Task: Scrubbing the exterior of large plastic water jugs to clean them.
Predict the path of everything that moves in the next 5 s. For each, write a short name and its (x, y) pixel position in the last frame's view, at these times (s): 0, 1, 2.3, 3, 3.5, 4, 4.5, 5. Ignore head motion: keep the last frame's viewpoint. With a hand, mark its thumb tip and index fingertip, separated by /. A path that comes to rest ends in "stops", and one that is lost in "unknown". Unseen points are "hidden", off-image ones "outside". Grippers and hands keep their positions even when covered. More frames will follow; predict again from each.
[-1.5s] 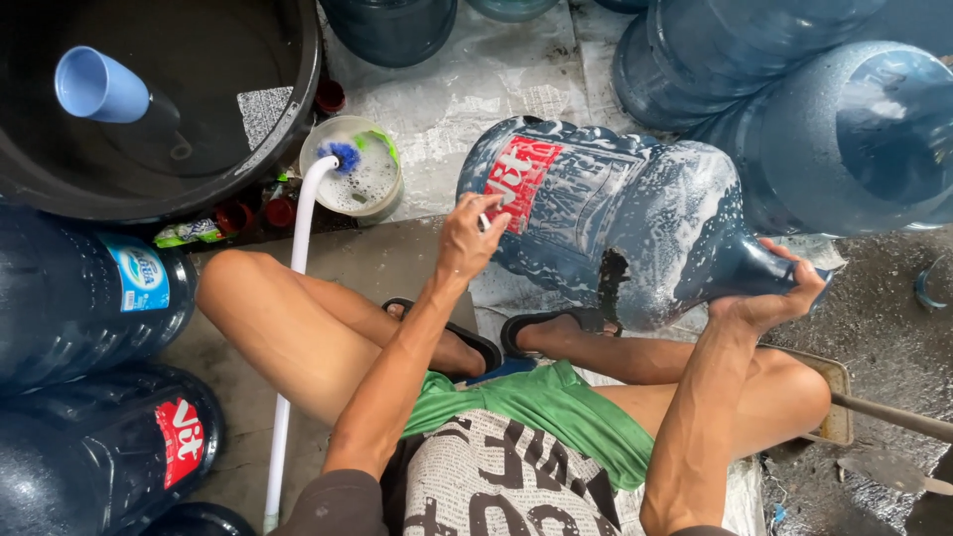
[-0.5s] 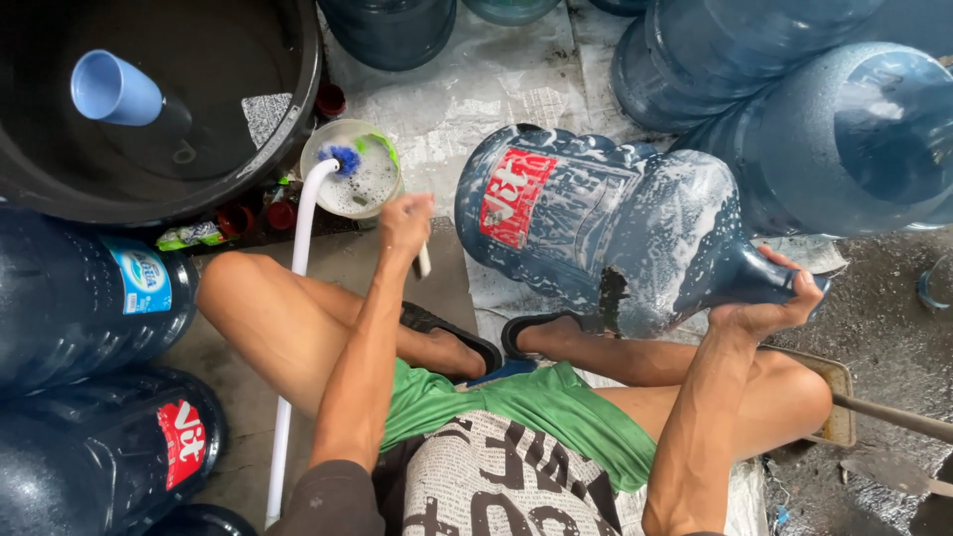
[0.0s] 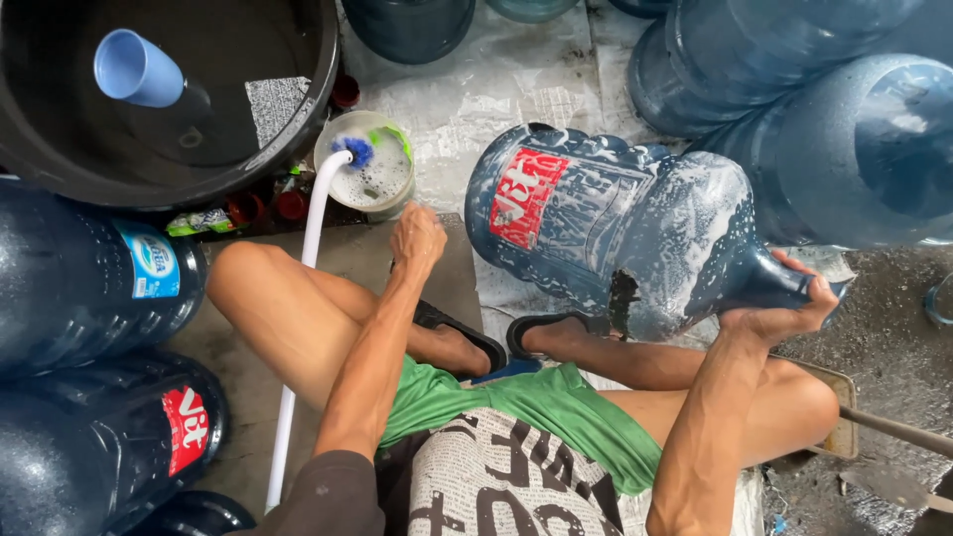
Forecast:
large blue water jug with red Vit label: (625, 228) (629, 224) (635, 222) (630, 221) (618, 228) (611, 220) (616, 208) (630, 202)
dark and white scrubbing sponge: (448, 246) (486, 235) (489, 215) (424, 184) (384, 166) (397, 155) hidden hidden
left hand: (439, 224)/(436, 227) (506, 226)/(504, 206) (504, 205)/(502, 192) (478, 191)/(479, 196) (391, 152)/(368, 134) (410, 160)/(405, 144) (538, 197)/(530, 158) (533, 187)/(524, 154)
right hand: (820, 279)/(797, 267) (818, 281)/(792, 272) (815, 281)/(793, 275) (816, 277)/(792, 266) (816, 289)/(802, 278) (816, 256)/(797, 243) (812, 234)/(798, 230) (822, 235)/(808, 234)

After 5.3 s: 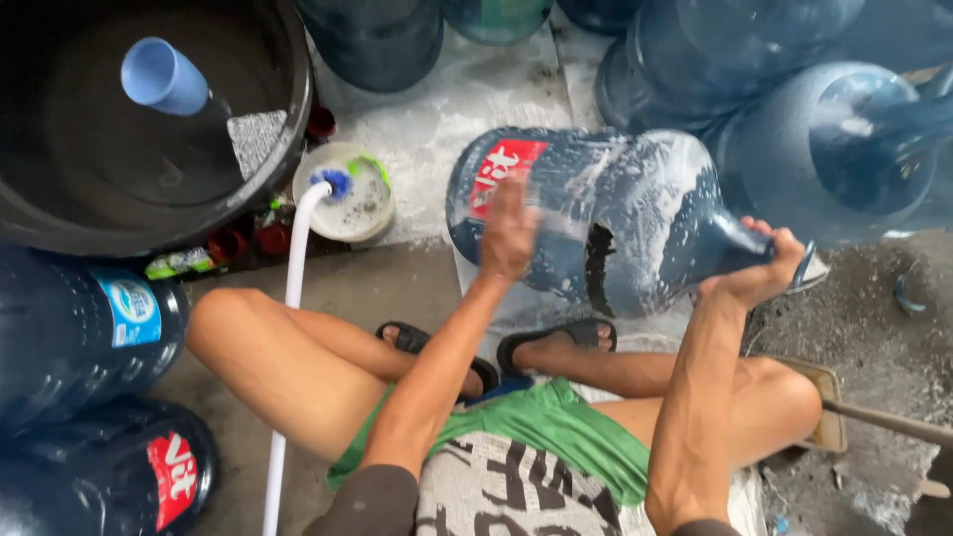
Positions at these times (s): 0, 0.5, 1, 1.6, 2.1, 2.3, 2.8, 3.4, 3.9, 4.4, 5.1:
large blue water jug with red Vit label: (599, 217) (601, 221) (583, 256) (598, 241) (596, 239) (601, 233) (601, 226) (593, 245) (599, 256) (591, 257) (571, 232)
dark and white scrubbing sponge: hidden (495, 214) (475, 205) (470, 192) (561, 241) (531, 212) (496, 203) (537, 226) (401, 191) (368, 210) (467, 192)
left hand: (531, 213)/(520, 179) (501, 219)/(484, 188) (494, 225)/(457, 185) (503, 197)/(469, 187) (567, 242)/(544, 192) (538, 205)/(521, 176) (534, 201)/(509, 170) (570, 239)/(547, 188) (418, 181)/(388, 163) (387, 201)/(358, 202) (509, 202)/(495, 177)
right hand: (785, 230)/(768, 228) (795, 241)/(781, 247) (773, 280)/(748, 269) (775, 271)/(759, 267) (778, 255)/(769, 257) (784, 242)/(781, 246) (785, 256)/(779, 260) (773, 290)/(766, 293) (780, 309)/(768, 321) (776, 309)/(756, 295) (749, 282)/(734, 286)

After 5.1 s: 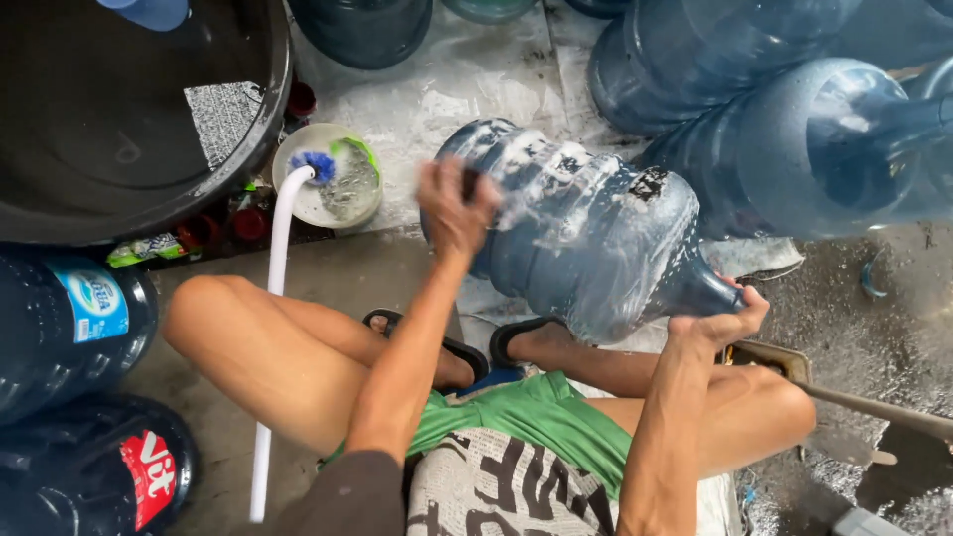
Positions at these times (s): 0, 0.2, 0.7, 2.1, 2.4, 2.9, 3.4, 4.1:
large blue water jug with red Vit label: (573, 228) (566, 224) (587, 218) (601, 213) (604, 206) (578, 244) (590, 225) (593, 221)
dark and white scrubbing sponge: (468, 185) (577, 247) (451, 179) (541, 236) (461, 196) (354, 181) (465, 148) (444, 162)
left hand: (510, 196)/(497, 170) (592, 245)/(571, 193) (496, 184)/(471, 164) (556, 239)/(536, 203) (457, 167)/(454, 174) (371, 187)/(341, 195) (504, 157)/(475, 139) (488, 170)/(457, 154)
right hand: (751, 283)/(735, 287) (754, 274)/(732, 274) (751, 281)/(732, 281) (781, 251)/(765, 244) (779, 245)/(757, 236) (776, 270)/(752, 279) (749, 264)/(729, 245) (752, 260)/(737, 249)

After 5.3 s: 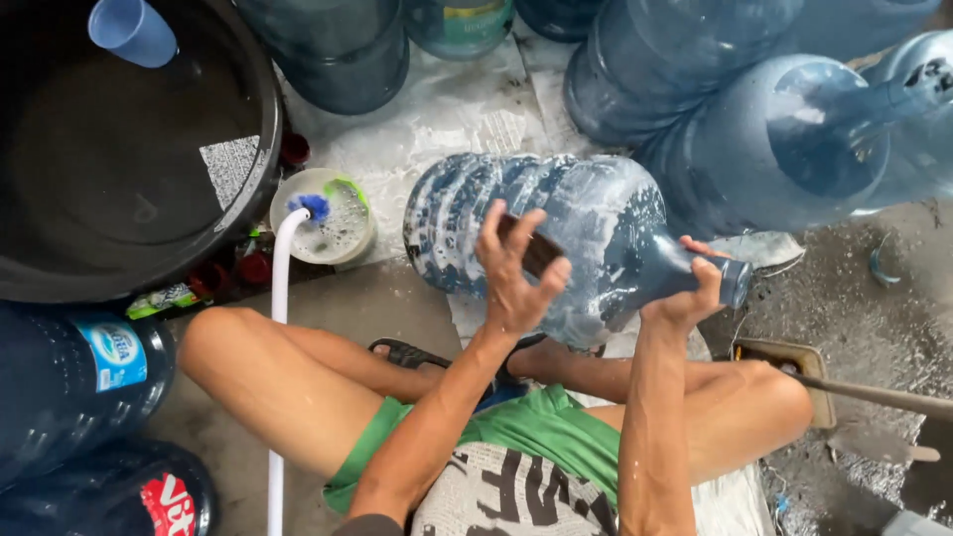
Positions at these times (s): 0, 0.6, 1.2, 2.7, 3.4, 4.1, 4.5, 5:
large blue water jug with red Vit label: (551, 243) (551, 256) (551, 264) (562, 246) (577, 248) (549, 261) (564, 253) (576, 244)
dark and white scrubbing sponge: (532, 249) (502, 209) hidden hidden (451, 243) hidden hidden hidden
left hand: (560, 250)/(531, 203) (515, 223)/(514, 187) (516, 261)/(515, 219) (482, 281)/(474, 252) (459, 253)/(445, 222) (478, 242)/(474, 206) (536, 239)/(542, 204) (462, 228)/(455, 203)
right hand: (696, 261)/(706, 257) (710, 281)/(721, 268) (718, 273)/(723, 270) (730, 264)/(722, 264) (741, 252)/(734, 260) (734, 237)/(729, 229) (752, 230)/(744, 233) (757, 236)/(740, 233)

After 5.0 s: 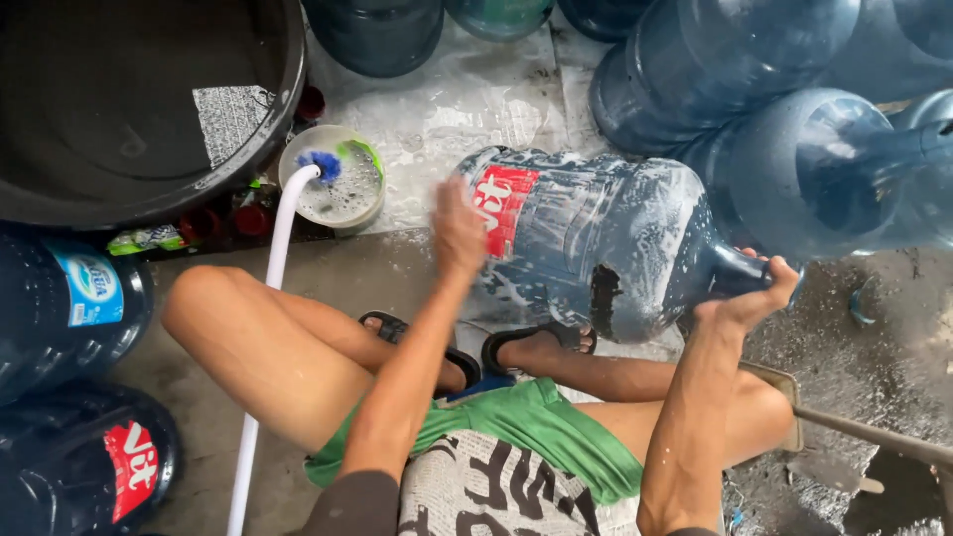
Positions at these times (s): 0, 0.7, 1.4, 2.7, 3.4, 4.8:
large blue water jug with red Vit label: (596, 241) (572, 251) (568, 210) (568, 209) (546, 174) (597, 203)
dark and white scrubbing sponge: hidden (409, 229) (511, 136) (564, 255) (450, 138) (550, 244)
left hand: (482, 209)/(479, 182) (425, 219)/(406, 210) (528, 148)/(502, 101) (571, 272)/(565, 222) (465, 160)/(435, 110) (569, 247)/(537, 196)
right hand: (781, 259)/(761, 254) (765, 243)/(754, 234) (723, 153)/(731, 155) (748, 175)/(755, 181) (588, 140)/(622, 123) (721, 214)/(741, 208)

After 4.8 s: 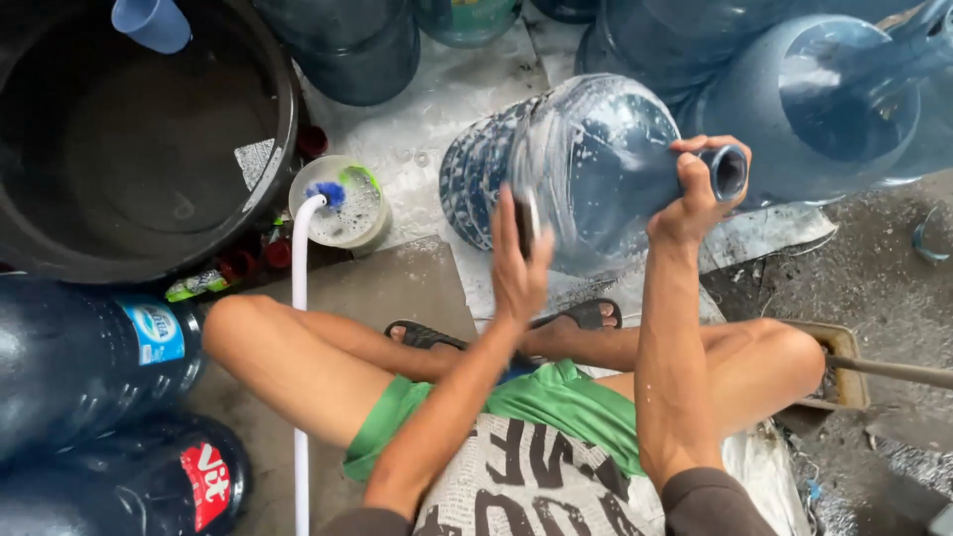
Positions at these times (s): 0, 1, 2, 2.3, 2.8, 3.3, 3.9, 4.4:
large blue water jug with red Vit label: (566, 176) (554, 168) (553, 150) (549, 148) (543, 154) (542, 162) (539, 158) (539, 151)
dark and white scrubbing sponge: (526, 223) (528, 219) (545, 250) (576, 247) (589, 235) (616, 159) (635, 144) (626, 160)
left hand: (543, 224)/(504, 180) (508, 239)/(522, 179) (592, 121)/(566, 96) (592, 124)/(566, 96) (591, 123)/(558, 93) (592, 133)/(562, 100) (587, 132)/(559, 90) (588, 140)/(563, 99)
right hand: (684, 162)/(703, 151) (506, 267)/(528, 204) (527, 248)/(590, 184) (562, 254)/(606, 214) (575, 218)/(627, 193) (608, 135)/(625, 112) (626, 137)/(633, 117) (581, 184)/(613, 159)

